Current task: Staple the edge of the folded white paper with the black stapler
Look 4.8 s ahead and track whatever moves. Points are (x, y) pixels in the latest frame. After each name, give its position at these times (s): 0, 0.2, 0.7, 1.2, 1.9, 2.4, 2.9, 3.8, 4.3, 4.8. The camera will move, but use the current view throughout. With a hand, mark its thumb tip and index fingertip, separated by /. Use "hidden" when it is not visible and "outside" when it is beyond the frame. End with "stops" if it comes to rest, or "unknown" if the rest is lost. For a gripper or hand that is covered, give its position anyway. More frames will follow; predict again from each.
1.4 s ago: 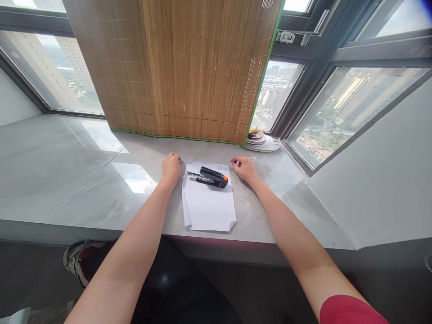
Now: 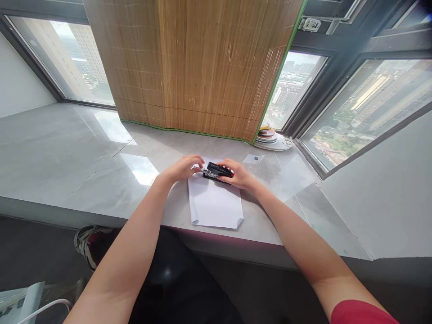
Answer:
black stapler with orange button: (218, 172) (218, 171) (218, 171) (217, 165) (231, 173) (248, 176) stops
folded white paper: (215, 195) (215, 195) (221, 196) (221, 195) (238, 198) (252, 198) stops
left hand: (201, 169)/(200, 172) (198, 170)/(198, 172) (203, 169)/(207, 166) (204, 162)/(206, 154) (186, 154)/(187, 156) (186, 156)/(186, 154) (185, 154)/(185, 155) (242, 173)/(246, 180) (250, 186)/(250, 193) (262, 210)/(243, 211)
right hand: (219, 177)/(214, 167) (219, 177)/(214, 167) (221, 174)/(217, 167) (218, 170)/(216, 163) (230, 179)/(233, 178) (292, 167)/(293, 172) (285, 168)/(282, 168) unknown

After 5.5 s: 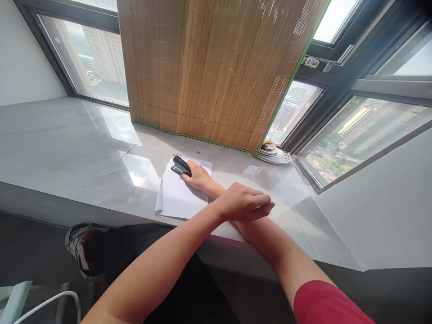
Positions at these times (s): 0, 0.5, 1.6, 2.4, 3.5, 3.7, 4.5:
black stapler with orange button: (182, 167) hidden (226, 177) (227, 177) (220, 172) (220, 172) (228, 173)
folded white paper: (183, 190) (227, 203) (232, 198) stops
left hand: (271, 203)/(254, 207) (240, 166)/(228, 180) (206, 175)/(209, 172) (197, 162)/(199, 162) (200, 160)/(211, 158) (201, 160)/(211, 158) (194, 162)/(191, 153)
right hand: (183, 175)/(185, 172) (221, 181)/(222, 181) (236, 177)/(231, 167) (241, 176)/(239, 168) (228, 180)/(222, 177) (231, 178)/(221, 178) (231, 179)/(231, 172)

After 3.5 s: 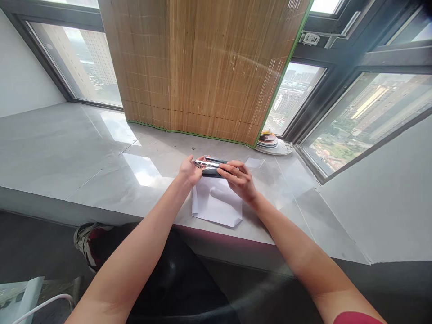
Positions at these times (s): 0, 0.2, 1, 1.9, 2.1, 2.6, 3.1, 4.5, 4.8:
black stapler with orange button: (214, 167) (214, 167) (222, 168) (224, 171) (219, 176) (223, 176) stops
small strip of staples: hidden hidden hidden hidden (206, 153) (231, 163) (256, 155) (266, 160) (266, 160)
left hand: (193, 156)/(204, 154) (194, 156)/(204, 154) (186, 159)/(182, 150) (209, 160)/(208, 161) (214, 153)/(210, 152) (237, 162)/(230, 167) (213, 149)/(210, 158) (189, 142)/(190, 146) (198, 157)/(195, 152)
right hand: (221, 175)/(214, 172) (223, 173)/(214, 173) (225, 174)/(225, 166) (226, 176)/(226, 168) (222, 180)/(221, 174) (230, 169)/(226, 163) (256, 155)/(254, 156) (237, 167)/(235, 166) (237, 167)/(235, 167)

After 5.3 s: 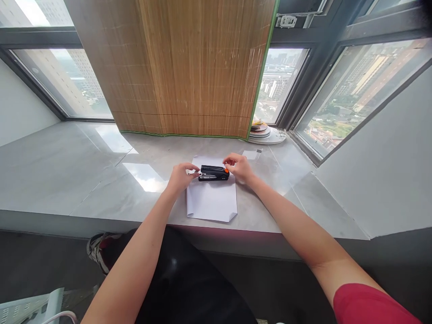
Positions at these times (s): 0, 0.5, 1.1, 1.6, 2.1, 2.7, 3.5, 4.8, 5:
black stapler with orange button: (214, 173) (214, 173) (213, 176) (233, 151) (245, 158) (237, 161) (234, 162) stops
left hand: (199, 174)/(200, 171) (197, 177)/(199, 174) (206, 184)/(206, 175) (203, 155)/(205, 152) (207, 164)/(207, 161) (229, 180)/(234, 174) stops
right hand: (227, 165)/(224, 166) (224, 161)/(222, 163) (213, 175)/(210, 172) (234, 153)/(235, 150) (248, 158)/(248, 154) (238, 161)/(230, 156) (233, 157)/(227, 156) (231, 163)/(228, 164) (233, 159)/(228, 159)

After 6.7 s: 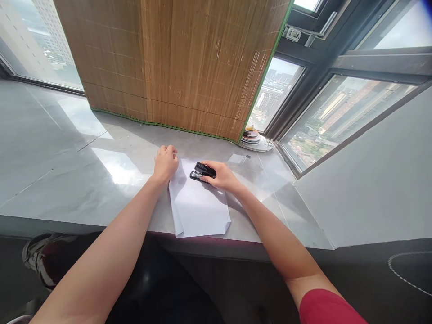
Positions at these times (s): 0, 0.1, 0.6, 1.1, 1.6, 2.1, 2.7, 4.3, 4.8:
black stapler with orange button: (204, 173) (207, 174) (207, 174) (211, 173) (247, 177) (150, 166) stops
folded white paper: (199, 199) (199, 199) (199, 199) (209, 197) (243, 197) (141, 189) stops
left hand: (172, 155)/(177, 153) (173, 154)/(177, 154) (161, 150)/(166, 154) (161, 151)/(166, 155) (167, 154)/(171, 157) (165, 152)/(170, 155) (164, 152)/(169, 155) (249, 205)/(242, 207) (187, 165)/(188, 174)
right hand: (202, 176)/(198, 165) (213, 162)/(212, 162) (227, 157)/(230, 166) (211, 179)/(208, 174) (246, 174)/(244, 169) (279, 163)/(281, 171) (260, 166)/(265, 176) (185, 145)/(182, 147) (241, 187)/(242, 194)

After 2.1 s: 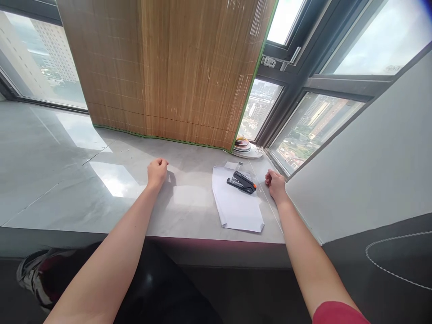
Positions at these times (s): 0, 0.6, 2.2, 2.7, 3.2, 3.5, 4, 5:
left hand: (164, 163)/(168, 165) (163, 162)/(168, 165) (240, 206)/(234, 208) (185, 173)/(186, 181) (122, 165)/(123, 159) (130, 183)/(133, 179) stops
right hand: (268, 168)/(270, 176) (252, 172)/(257, 180) (182, 155)/(179, 157) (235, 192)/(236, 198) (235, 190)/(233, 196) (235, 190)/(233, 195) (235, 188)/(234, 194) (236, 185)/(235, 192)

